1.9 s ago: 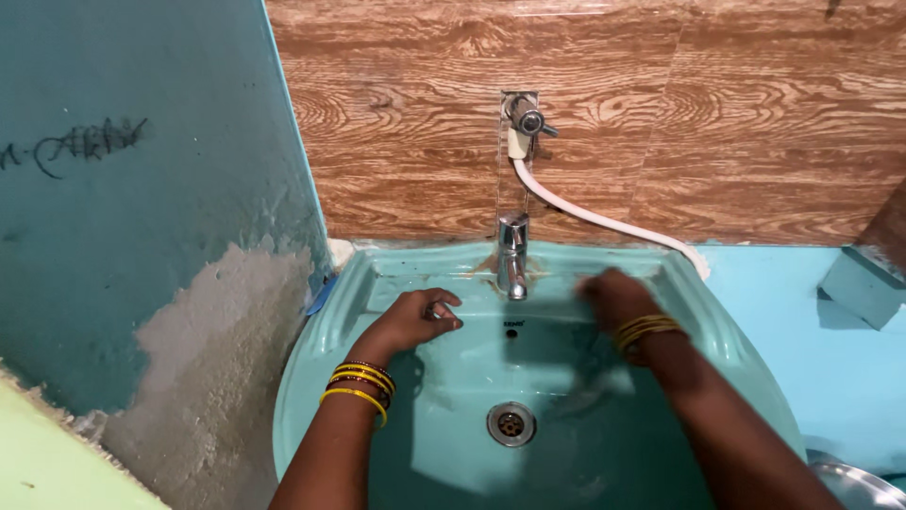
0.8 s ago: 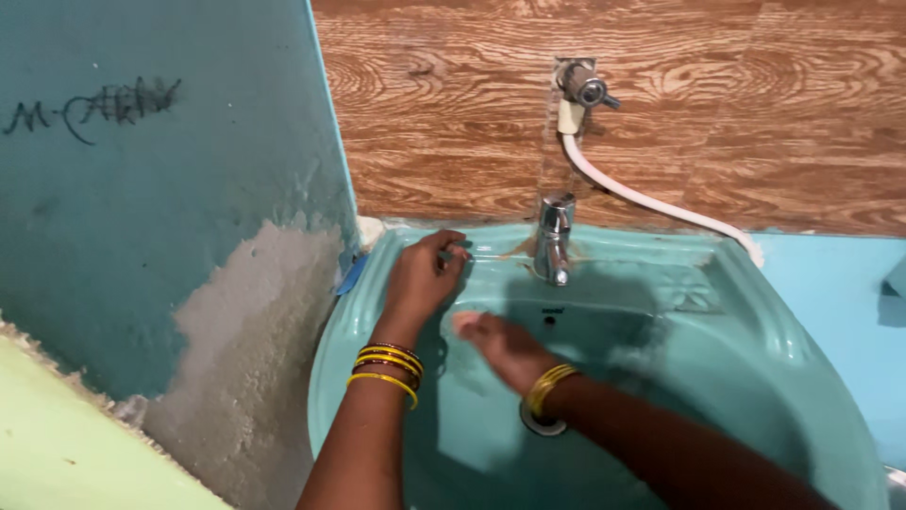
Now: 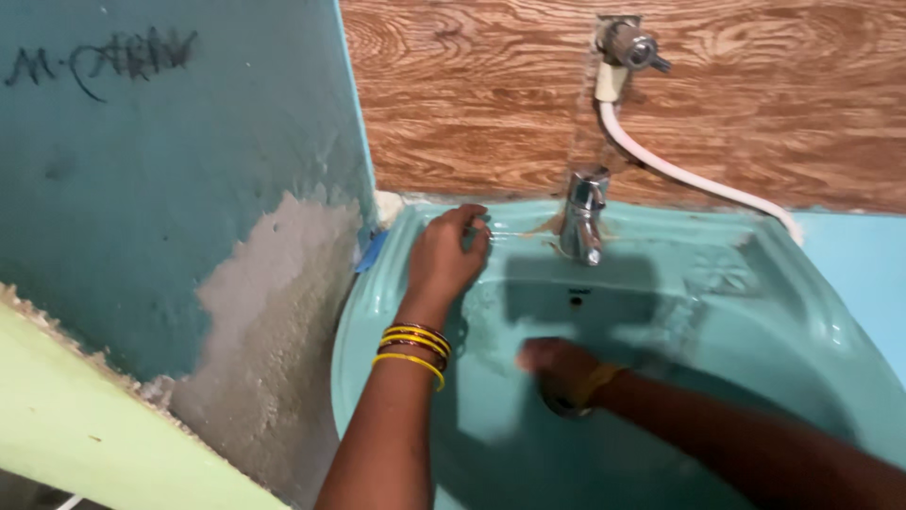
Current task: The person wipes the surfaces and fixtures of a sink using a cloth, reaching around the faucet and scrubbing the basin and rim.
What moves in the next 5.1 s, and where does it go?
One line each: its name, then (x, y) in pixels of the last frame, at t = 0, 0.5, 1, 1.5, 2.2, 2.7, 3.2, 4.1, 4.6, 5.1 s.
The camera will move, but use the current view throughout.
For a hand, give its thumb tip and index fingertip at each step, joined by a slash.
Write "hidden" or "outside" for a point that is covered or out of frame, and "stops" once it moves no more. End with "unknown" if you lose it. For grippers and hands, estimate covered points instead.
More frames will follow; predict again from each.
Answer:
pink and peach cloth: (527, 358) (523, 477) (487, 468) (377, 353) outside (868, 317) (798, 256) (630, 245) (675, 239) (693, 242)
left hand: (485, 230)/(482, 210) (483, 229)/(481, 210) (360, 404)/(351, 377) outside (532, 460)/(528, 420) (558, 486)/(547, 432) (532, 463)/(525, 422) (541, 478)/(535, 431) (522, 463)/(541, 449) (509, 456)/(520, 445)
right hand: (523, 364)/(525, 367) outside/(536, 491) (483, 480)/(482, 479) (374, 359)/(359, 350) outside (875, 314)/(854, 293) (806, 251)/(805, 243) (645, 241)/(642, 237) (676, 234)/(690, 231) (717, 234)/(718, 236)

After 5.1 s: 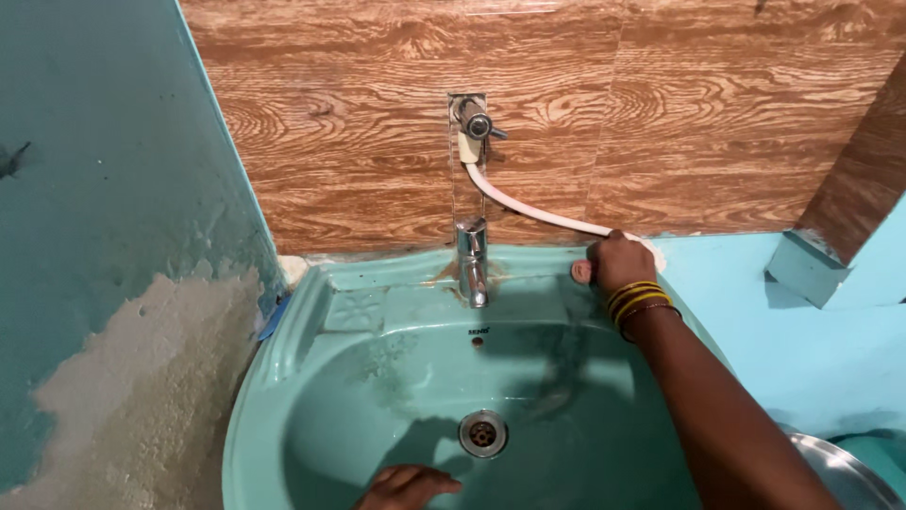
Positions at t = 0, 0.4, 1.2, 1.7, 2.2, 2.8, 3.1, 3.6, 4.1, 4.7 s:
pink and peach cloth: (582, 271) (524, 255) (580, 276) (566, 278) (579, 304) (457, 387) (391, 394) (362, 353) (416, 314) (342, 286)
left hand: (437, 503)/(448, 489) (449, 506)/(453, 495) outside/(452, 483) outside/(459, 492) outside/(456, 490) (430, 432)/(412, 382) (357, 364)/(358, 338) (365, 310)/(363, 320) (454, 293)/(456, 287) (356, 289)/(356, 289)
right hand: (599, 262)/(600, 263) (535, 251)/(531, 246) (581, 281)/(588, 281) (558, 274)/(575, 269) (583, 308)/(585, 305) (483, 365)/(472, 366) (483, 360)/(460, 329) (504, 434)/(500, 432) (503, 454)/(498, 454) (494, 461)/(490, 458)

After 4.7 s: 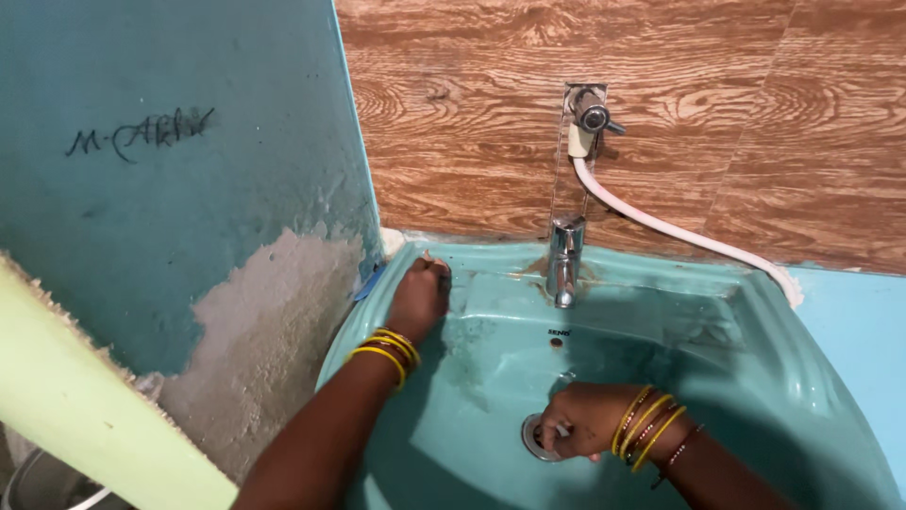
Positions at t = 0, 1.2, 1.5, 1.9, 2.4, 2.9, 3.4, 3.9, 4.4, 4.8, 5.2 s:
pink and peach cloth: (435, 266) (609, 319) (579, 289) (590, 280) (599, 298) (585, 277) (582, 278) (594, 281) (585, 291) (597, 291) (599, 291)
left hand: (446, 271)/(447, 270) (524, 299)/(523, 286) (516, 303)/(517, 288) (514, 301)/(517, 287) (507, 298)/(507, 288) (490, 286)/(489, 273) (482, 287)/(480, 277) (482, 283)/(480, 272) (485, 289)/(487, 276) (477, 290)/(477, 280) (484, 290)/(487, 279)
right hand: (556, 459)/(553, 455) (623, 298)/(639, 278) (582, 270)/(582, 259) (606, 263)/(617, 250) (609, 273)/(618, 272) (541, 272)/(548, 268) (567, 327)/(566, 330) (605, 284)/(607, 281) (546, 336)/(529, 308) (574, 337)/(556, 312) (606, 294)/(602, 285)

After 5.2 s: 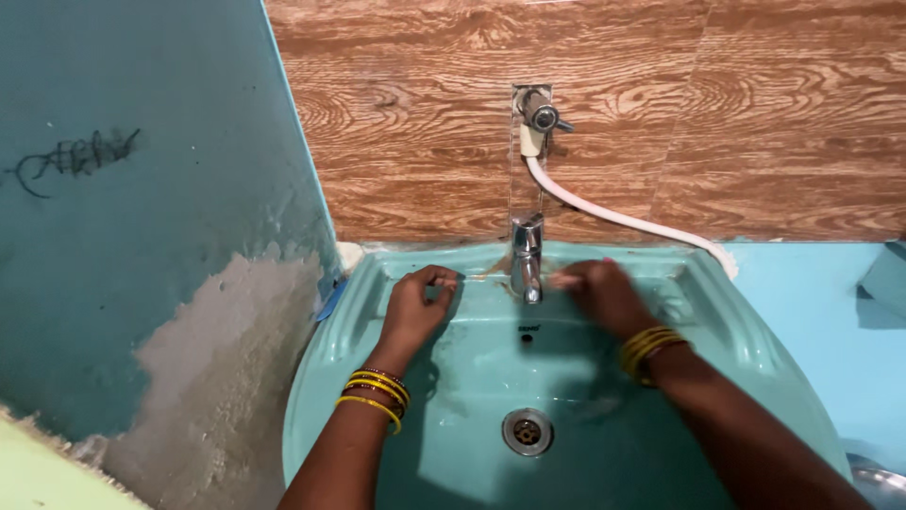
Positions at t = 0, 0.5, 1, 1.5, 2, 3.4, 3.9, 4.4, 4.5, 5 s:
pink and peach cloth: (562, 280) (642, 292) (545, 250) (655, 284) (475, 279) (403, 302) (462, 319) (389, 344) (391, 373) (441, 327)
left hand: (450, 289)/(452, 278) (450, 293)/(451, 282) (452, 289)/(454, 278) (448, 293)/(447, 284) (378, 245)/(374, 238) (349, 235)/(345, 227) (351, 234)/(346, 225) (355, 235)/(352, 227) (356, 236)/(354, 229) (367, 241)/(362, 232)
right hand: (569, 283)/(564, 274) (640, 291)/(647, 292) (543, 251)/(544, 251) (678, 262)/(683, 263) (490, 259)/(492, 248) (406, 293)/(396, 294) (452, 302)/(448, 295) (393, 343)/(384, 334) (400, 356)/(392, 350) (472, 362)/(441, 328)

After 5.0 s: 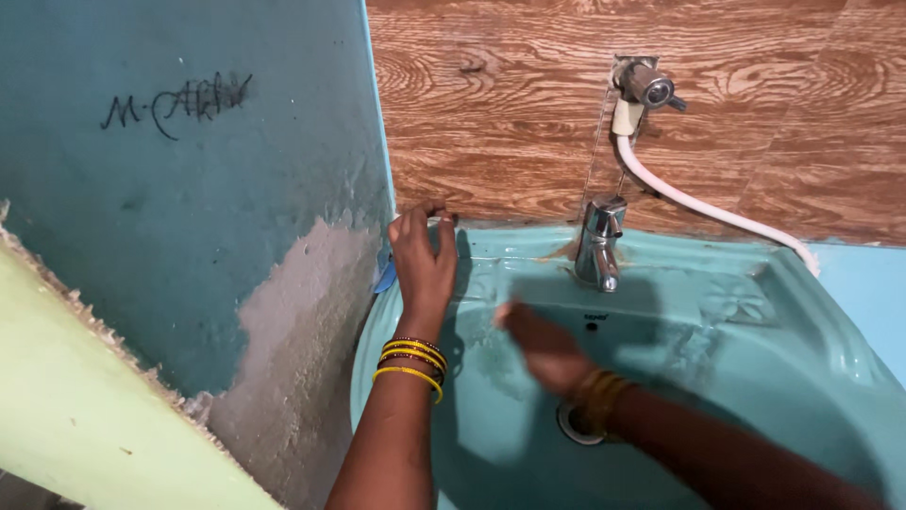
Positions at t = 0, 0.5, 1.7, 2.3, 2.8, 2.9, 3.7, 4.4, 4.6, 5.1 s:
pink and peach cloth: (504, 315) (672, 374) (674, 455) (414, 415) (376, 293) (379, 286) outside (880, 336) (834, 279) (722, 271)
left hand: (445, 219)/(439, 209) (462, 228)/(456, 217) (453, 206)/(452, 192) outside/(345, 492) outside/(356, 484) outside/(344, 492) (482, 412)/(485, 383) (516, 447)/(517, 404) (502, 446)/(504, 403) (513, 437)/(509, 392)
right hand: (533, 353)/(505, 316) (662, 361)/(673, 340) (677, 470)/(670, 446) (416, 411)/(391, 391) (382, 316)/(374, 301) (380, 310)/(379, 301) outside (864, 326)/(849, 311) (843, 269)/(842, 261) (714, 270)/(712, 265)

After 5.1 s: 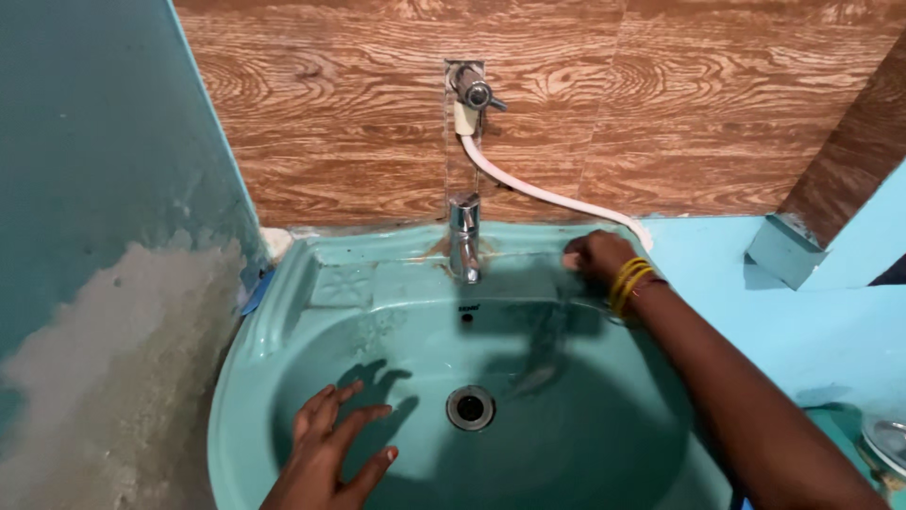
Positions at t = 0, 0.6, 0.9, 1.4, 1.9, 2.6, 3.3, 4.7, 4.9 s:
pink and peach cloth: (573, 259) (587, 293) (482, 314) (486, 380) (446, 404) (496, 475) (481, 350) (464, 342) (491, 324)
left hand: (388, 453)/(384, 408) (392, 457)/(390, 410) (392, 454)/(386, 407) (382, 455)/(374, 411) (320, 410)/(314, 381) (381, 368)/(371, 333) (478, 239)/(481, 229) (482, 365)/(499, 357) (474, 332)/(486, 318)
right hand: (566, 259)/(566, 255) (581, 294)/(592, 291) (483, 319)/(479, 310) (485, 370)/(482, 364) (427, 383)/(454, 392) (508, 487)/(527, 470) (467, 314)/(461, 325) (458, 337)/(437, 317) (475, 318)/(465, 308)

